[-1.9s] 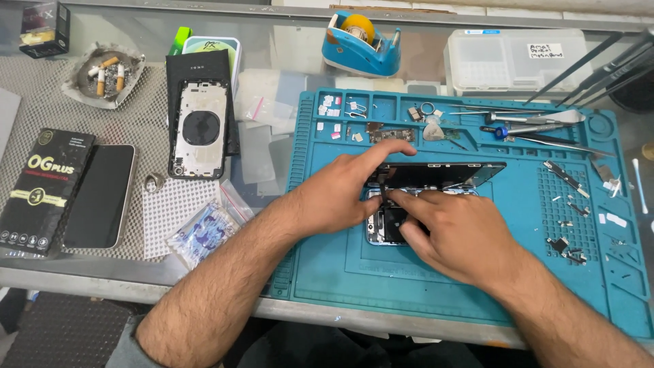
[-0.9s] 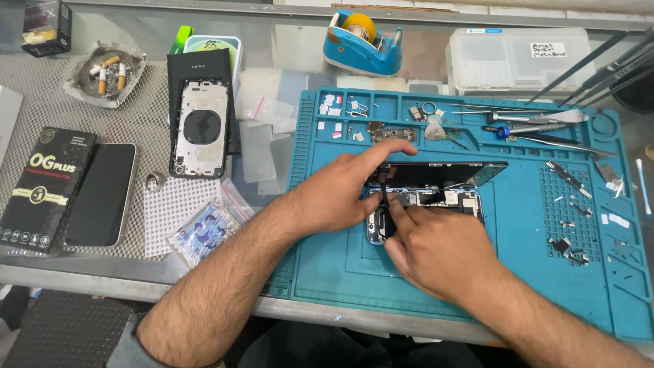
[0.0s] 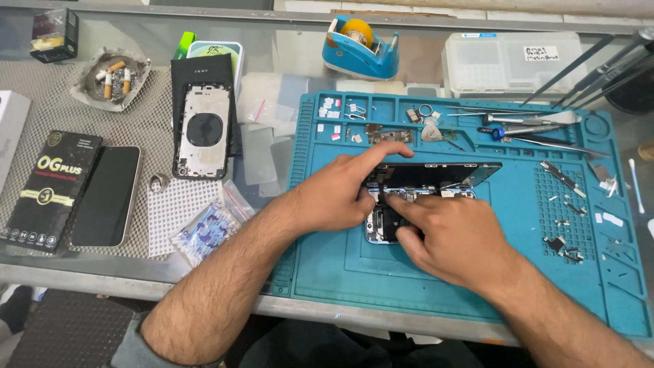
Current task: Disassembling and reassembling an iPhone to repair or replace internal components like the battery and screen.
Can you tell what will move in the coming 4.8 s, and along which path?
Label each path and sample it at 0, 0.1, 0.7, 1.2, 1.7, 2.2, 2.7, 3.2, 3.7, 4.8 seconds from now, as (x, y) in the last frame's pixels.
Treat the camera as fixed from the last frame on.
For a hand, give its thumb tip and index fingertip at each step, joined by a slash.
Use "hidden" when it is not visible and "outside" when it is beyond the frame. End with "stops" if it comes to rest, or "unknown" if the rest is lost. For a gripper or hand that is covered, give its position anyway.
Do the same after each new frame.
light blue iPhone with black screen: (427, 195) (428, 196) (426, 204) (425, 210) (432, 218) (426, 218) (413, 216) (406, 201) (407, 197) (426, 202)
left hand: (365, 196)/(414, 149) (366, 196)/(416, 147) (367, 197)/(414, 161) (402, 176)/(414, 171) (402, 222)/(414, 201) (392, 251)/(406, 194) (387, 252)/(391, 185) (385, 231)/(407, 162) (393, 232)/(409, 160) (407, 249)/(423, 164)
right hand: (410, 226)/(391, 202) (410, 228)/(391, 205) (451, 218)/(434, 204) (521, 184)/(487, 177) (569, 145)/(547, 122) (451, 174)/(444, 158) (416, 258)/(413, 190) (413, 241)/(409, 165) (404, 237)/(407, 162) (381, 226)/(416, 163)

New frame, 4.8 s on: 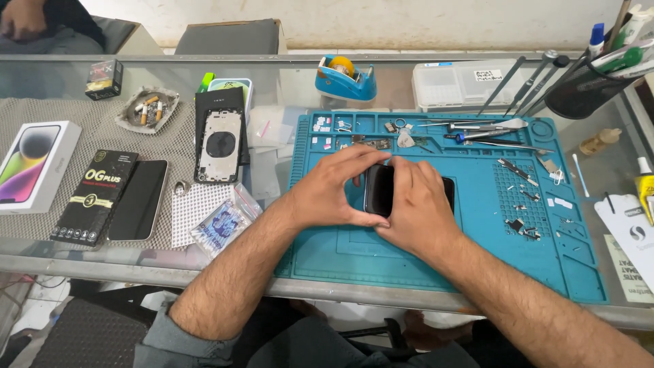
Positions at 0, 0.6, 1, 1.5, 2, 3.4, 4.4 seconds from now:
left hand: (385, 226)/(390, 155) (383, 223)/(390, 155) (382, 223)/(389, 157) (383, 224)/(389, 159) (395, 233)/(393, 163) stops
right hand: (368, 220)/(393, 164) (371, 220)/(395, 169) (377, 221)/(394, 170) (377, 219)/(394, 170) (360, 238)/(391, 174) (361, 228)/(389, 176) (360, 230)/(390, 176)

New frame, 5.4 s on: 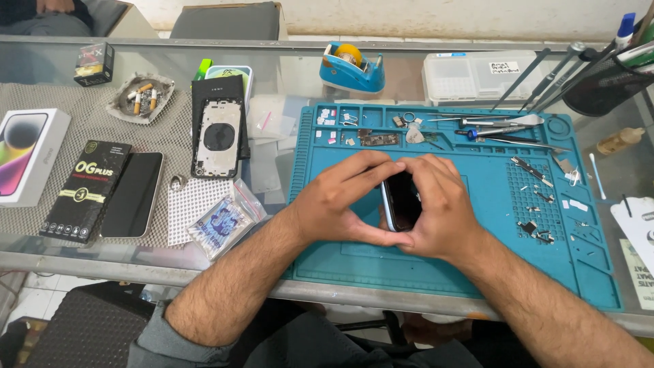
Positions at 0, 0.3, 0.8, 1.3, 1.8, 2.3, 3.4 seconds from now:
light blue iPhone with black screen: (404, 201) (404, 201) (402, 199) (402, 198) (392, 196) (391, 199) (387, 195)
left hand: (413, 237)/(406, 165) (413, 234)/(406, 166) (410, 230)/(404, 163) (407, 228)/(401, 162) (400, 225)/(401, 158) (378, 228)/(386, 167) (396, 220)/(389, 178)
right hand: (374, 221)/(397, 172) (371, 222)/(394, 170) (375, 217)/(391, 166) (372, 226)/(386, 166) (390, 213)/(383, 168) (386, 222)/(379, 176) (410, 230)/(388, 146)

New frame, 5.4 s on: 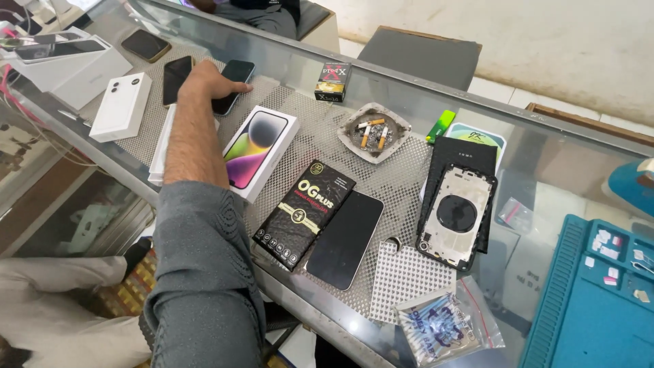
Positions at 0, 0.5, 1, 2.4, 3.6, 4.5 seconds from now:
light blue iPhone with black screen: (231, 85) (226, 82) (225, 98) (225, 98) hidden hidden
left hand: (251, 89)/(214, 75) (245, 84)/(212, 75) (256, 59)/(208, 30) outside outside outside

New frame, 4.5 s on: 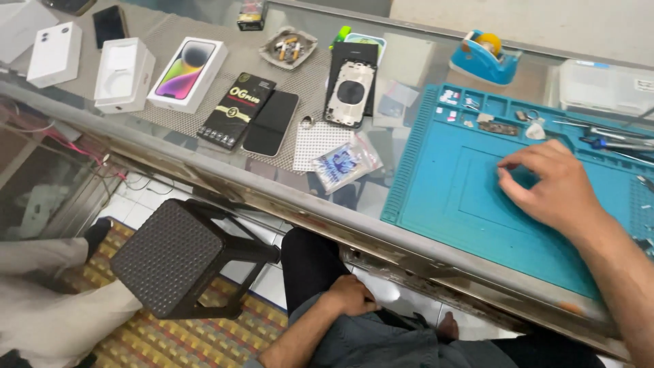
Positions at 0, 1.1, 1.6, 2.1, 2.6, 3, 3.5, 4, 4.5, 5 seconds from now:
empty black iPhone back housing: (350, 93) (349, 95) (407, 99) (496, 181) (532, 172) (545, 151) (545, 152) (531, 150) (527, 160) (574, 147)
left hand: (380, 308)/(376, 301) (327, 267)/(326, 261) (375, 316)/(374, 316) (488, 195)/(487, 174) (543, 122)/(514, 151) (523, 142)/(525, 110) (519, 140)/(530, 113) (505, 129)/(518, 105) (517, 134)/(537, 111) (522, 133)/(536, 122)
right hand: (500, 173)/(501, 168) (327, 76)/(364, 83) (381, 80)/(412, 64) (514, 152)/(533, 146) (590, 162)/(568, 159) (590, 168)/(582, 159) (594, 175)/(599, 146) (545, 201)/(589, 135) (522, 211)/(566, 150) (644, 162)/(544, 173)

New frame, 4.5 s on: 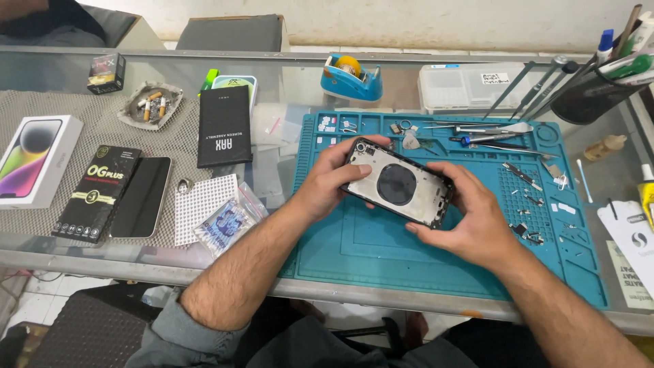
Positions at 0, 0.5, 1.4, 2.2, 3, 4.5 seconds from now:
empty black iPhone back housing: (398, 184) (429, 166) (426, 165) (407, 175) (404, 178) (419, 175)
left hand: (372, 168)/(388, 138) (379, 165)/(389, 150) (380, 162)/(387, 142) (356, 150)/(393, 144) (353, 126)/(392, 148) (345, 125)/(365, 137)
right hand: (411, 232)/(431, 165) (487, 171)/(414, 195) (487, 163)/(408, 196) (413, 221)/(433, 159) (409, 216)/(448, 165) (417, 210)/(440, 151)

